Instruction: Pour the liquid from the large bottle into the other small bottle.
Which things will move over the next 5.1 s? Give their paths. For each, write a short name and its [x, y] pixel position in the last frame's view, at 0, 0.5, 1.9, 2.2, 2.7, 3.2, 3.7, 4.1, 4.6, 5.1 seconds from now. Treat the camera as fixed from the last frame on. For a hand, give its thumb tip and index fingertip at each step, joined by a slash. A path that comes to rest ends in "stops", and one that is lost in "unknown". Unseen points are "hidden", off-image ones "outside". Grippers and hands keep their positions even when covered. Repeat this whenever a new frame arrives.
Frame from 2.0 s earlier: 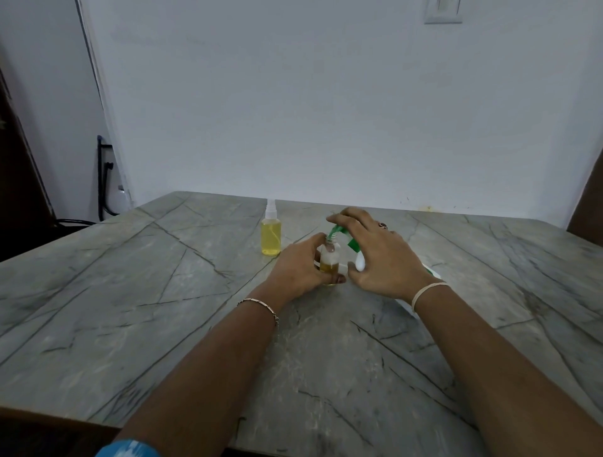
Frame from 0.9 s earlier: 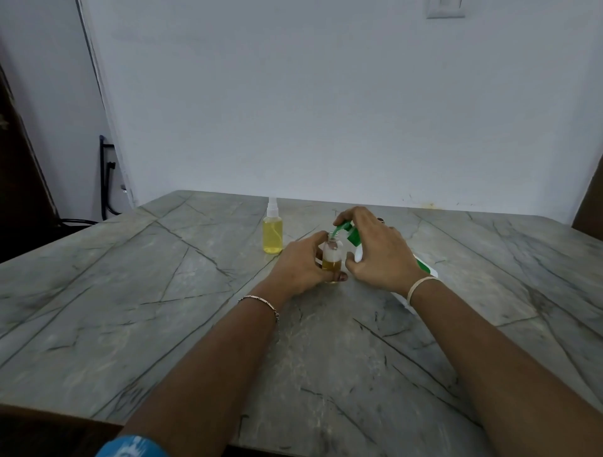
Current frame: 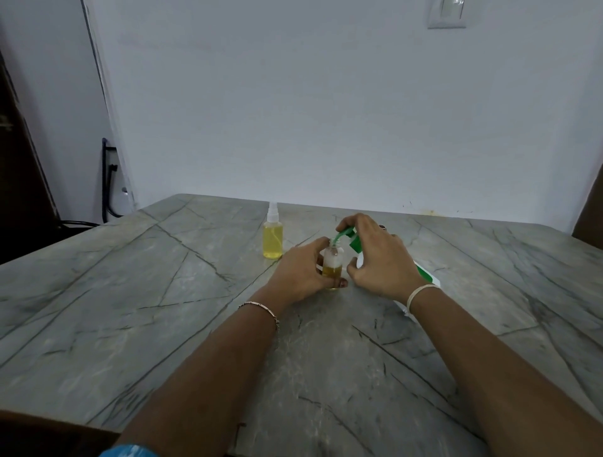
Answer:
right hand: [346, 265]/[342, 230] [346, 266]/[340, 232] [345, 269]/[337, 229] [345, 265]/[340, 231] [345, 266]/[340, 232] [346, 267]/[340, 233] [350, 268]/[339, 231] [349, 270]/[337, 231] [348, 268]/[338, 229] [345, 283]/[340, 220]

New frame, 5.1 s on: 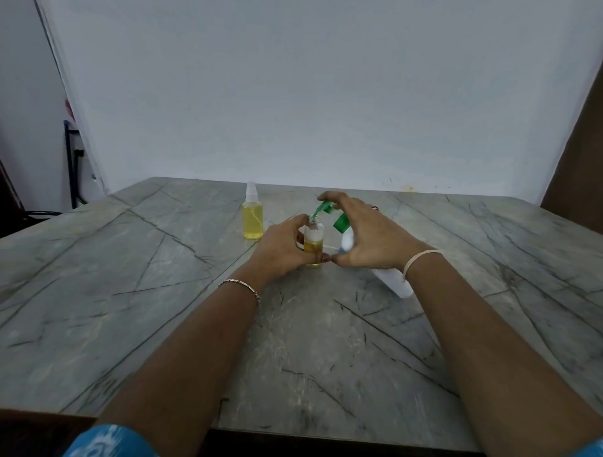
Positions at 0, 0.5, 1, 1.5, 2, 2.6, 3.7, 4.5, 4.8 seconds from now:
large white bottle with green pump: [375, 253] [369, 250] [372, 246] [371, 245] stops
right hand: [326, 260]/[320, 196] [338, 250]/[316, 200] [338, 246]/[315, 192] [338, 244]/[316, 193] stops

